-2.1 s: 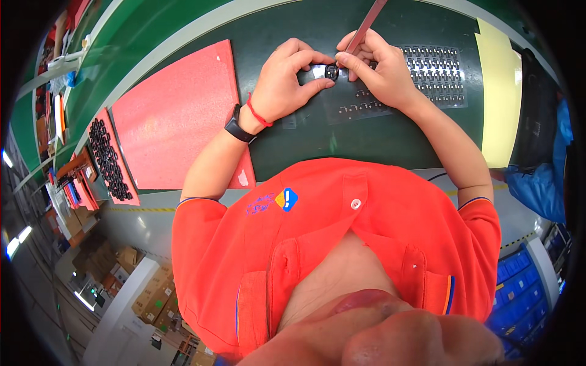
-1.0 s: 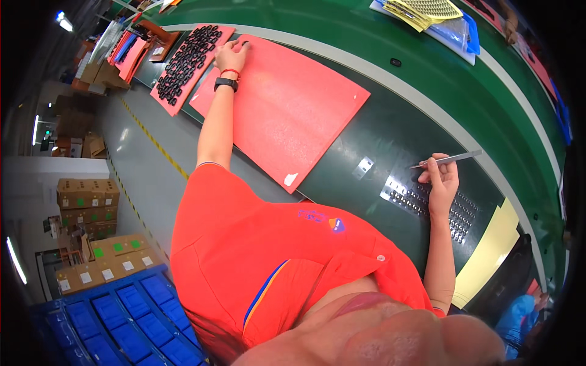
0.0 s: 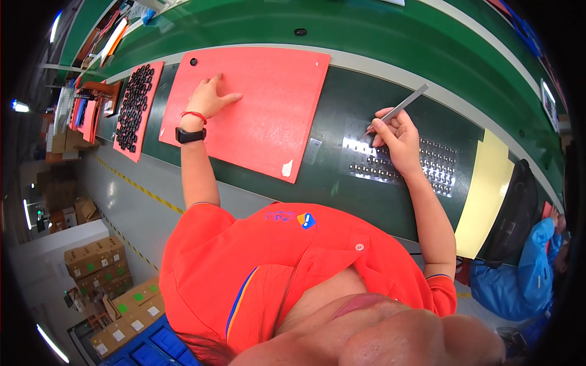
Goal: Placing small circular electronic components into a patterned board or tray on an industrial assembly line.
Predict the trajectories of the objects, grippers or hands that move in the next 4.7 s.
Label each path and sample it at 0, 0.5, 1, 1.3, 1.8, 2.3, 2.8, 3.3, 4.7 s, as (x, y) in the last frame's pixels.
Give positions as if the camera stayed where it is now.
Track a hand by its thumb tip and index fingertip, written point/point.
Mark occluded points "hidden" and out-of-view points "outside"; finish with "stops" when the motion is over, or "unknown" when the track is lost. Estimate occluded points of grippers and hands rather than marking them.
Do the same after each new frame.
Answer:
metal tweezers: (396, 110) (410, 108) (389, 129) (390, 129) (392, 128) (388, 128) (395, 119) (383, 109) (380, 114)
small black oval housing: (300, 32) (291, 31) (352, 134) (352, 138) stops
tiny black and metallic insert: hidden hidden hidden hidden hidden (357, 165) (361, 146) (355, 140) (354, 139)
left hand: (239, 93)/(219, 73) (295, 33)/(292, 22) (356, 145)/(355, 127) (350, 155)/(358, 127) (351, 155)/(362, 125) (350, 156)/(364, 125) (349, 153)/(359, 125) (348, 146)/(357, 134) (348, 149)/(356, 133)
right hand: (377, 120)/(377, 113) (385, 119)/(388, 110) (369, 148)/(370, 139) (369, 148)/(370, 140) (370, 148)/(370, 141) (367, 149)/(368, 142) (384, 125)/(382, 119) (369, 120)/(371, 112) (365, 124)/(369, 118)

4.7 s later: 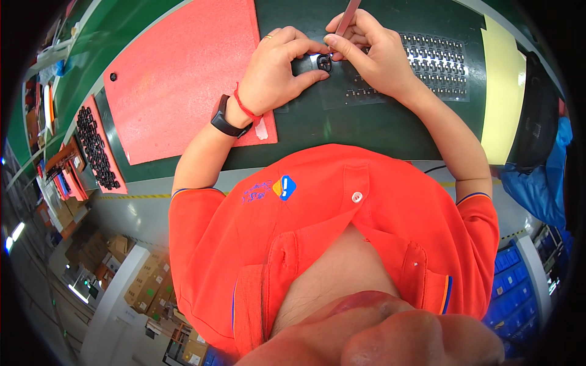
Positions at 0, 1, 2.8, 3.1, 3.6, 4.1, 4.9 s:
metal tweezers: (346, 20) (358, 25) (367, 11) (356, 11) (345, 12) (327, 11) (329, 2)
small black oval housing: (324, 62) (324, 63) (158, 30) (116, 70) (119, 74) stops
small black oval housing: hidden hidden outside outside outside outside (292, 13)
left hand: (323, 74)/(325, 53) (322, 71)/(320, 52) (169, 29)/(163, 27) (125, 61)/(115, 58) outside outside (298, 18)/outside
right hand: (331, 39)/(333, 29) (334, 48)/(333, 30) (349, 31)/(345, 21) (339, 38)/(337, 27) (329, 43)/(331, 32) (316, 51)/(321, 40) (318, 36)/(322, 30)

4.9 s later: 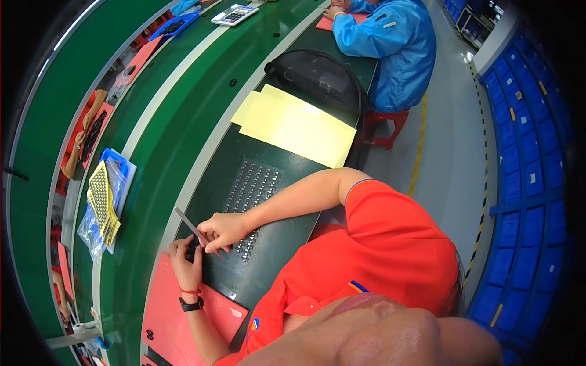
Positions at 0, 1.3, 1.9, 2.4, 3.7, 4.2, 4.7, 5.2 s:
metal tweezers: (195, 231) (224, 200) (222, 199) (218, 200) (210, 198) (207, 195) (206, 192) (181, 204)
tiny black and metallic insert: hidden hidden hidden (237, 233) (223, 234) (219, 229) (218, 223) (198, 240)
left hand: (200, 247)/(191, 237) (265, 266)/(247, 241) (265, 265)/(248, 242) (263, 269)/(248, 243) (210, 248)/(193, 232) (194, 241)/(185, 232) (196, 242)/(189, 235) (204, 246)/(195, 236)
right hand: (209, 249)/(209, 244) (231, 219)/(226, 214) (230, 220)/(226, 216) (224, 217)/(224, 214) (209, 211)/(211, 210) (206, 209)/(209, 210) (205, 205)/(207, 206) (181, 219)/(183, 217)

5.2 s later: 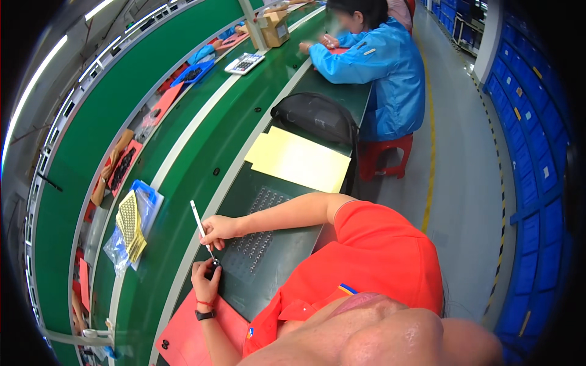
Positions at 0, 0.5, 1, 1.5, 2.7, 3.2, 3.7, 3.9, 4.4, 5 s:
metal tweezers: (201, 229) (208, 222) (215, 226) (217, 233) (215, 239) stops
small black oval housing: (214, 264) (222, 262) (230, 266) stops
tiny black and metallic insert: (215, 261) (222, 255) (228, 257) (230, 263) stops
left hand: (221, 268)/(213, 259) (227, 268)/(219, 260) (233, 267)/(221, 257) (233, 272)/(227, 261) stops
right hand: (201, 241)/(203, 241) (208, 234)/(208, 234) (215, 235)/(214, 234) (218, 243)/(217, 242) stops

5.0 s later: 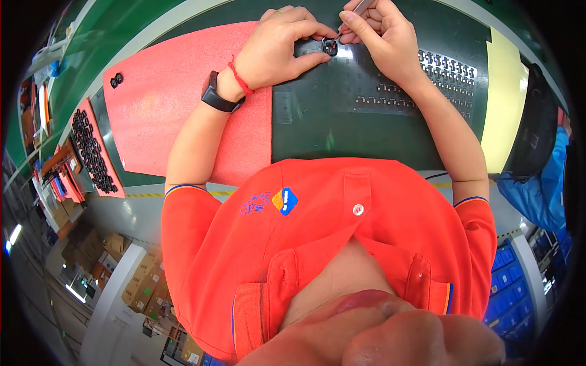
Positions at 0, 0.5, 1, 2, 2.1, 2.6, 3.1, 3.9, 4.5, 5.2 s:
metal tweezers: (362, 8) (363, 7) (370, 9) (378, 3) (379, 3) (382, 5) (374, 9) (376, 10) (382, 17) (366, 8)
right hand: (344, 16)/(350, 9) (343, 18)/(347, 10) (339, 32)/(344, 18) (354, 20)/(352, 12) (355, 19)/(352, 11) (359, 17)/(358, 10) (356, 20)/(355, 13) (367, 27)/(372, 18) (348, 32)/(352, 23) (344, 28)/(343, 20)

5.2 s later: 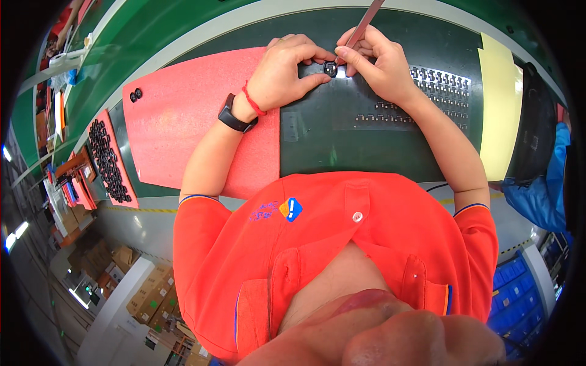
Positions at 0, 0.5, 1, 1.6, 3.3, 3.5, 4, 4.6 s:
metal tweezers: (361, 30) (367, 22) (366, 20) (353, 18) (397, 66) stops
small black oval housing: (331, 69) (323, 70) (146, 95) (143, 115) stops
left hand: (326, 79)/(331, 62) (325, 76)/(330, 62) (153, 93)/(143, 84) (198, 89)/(179, 71) (342, 130)/(351, 118) (342, 135)/(351, 122) (342, 138)/(352, 123) (338, 141)/(353, 127)
right hand: (342, 50)/(341, 43) (346, 41)/(345, 33) (347, 30)/(345, 24) (336, 33)/(336, 27) (377, 88)/(379, 75) stops

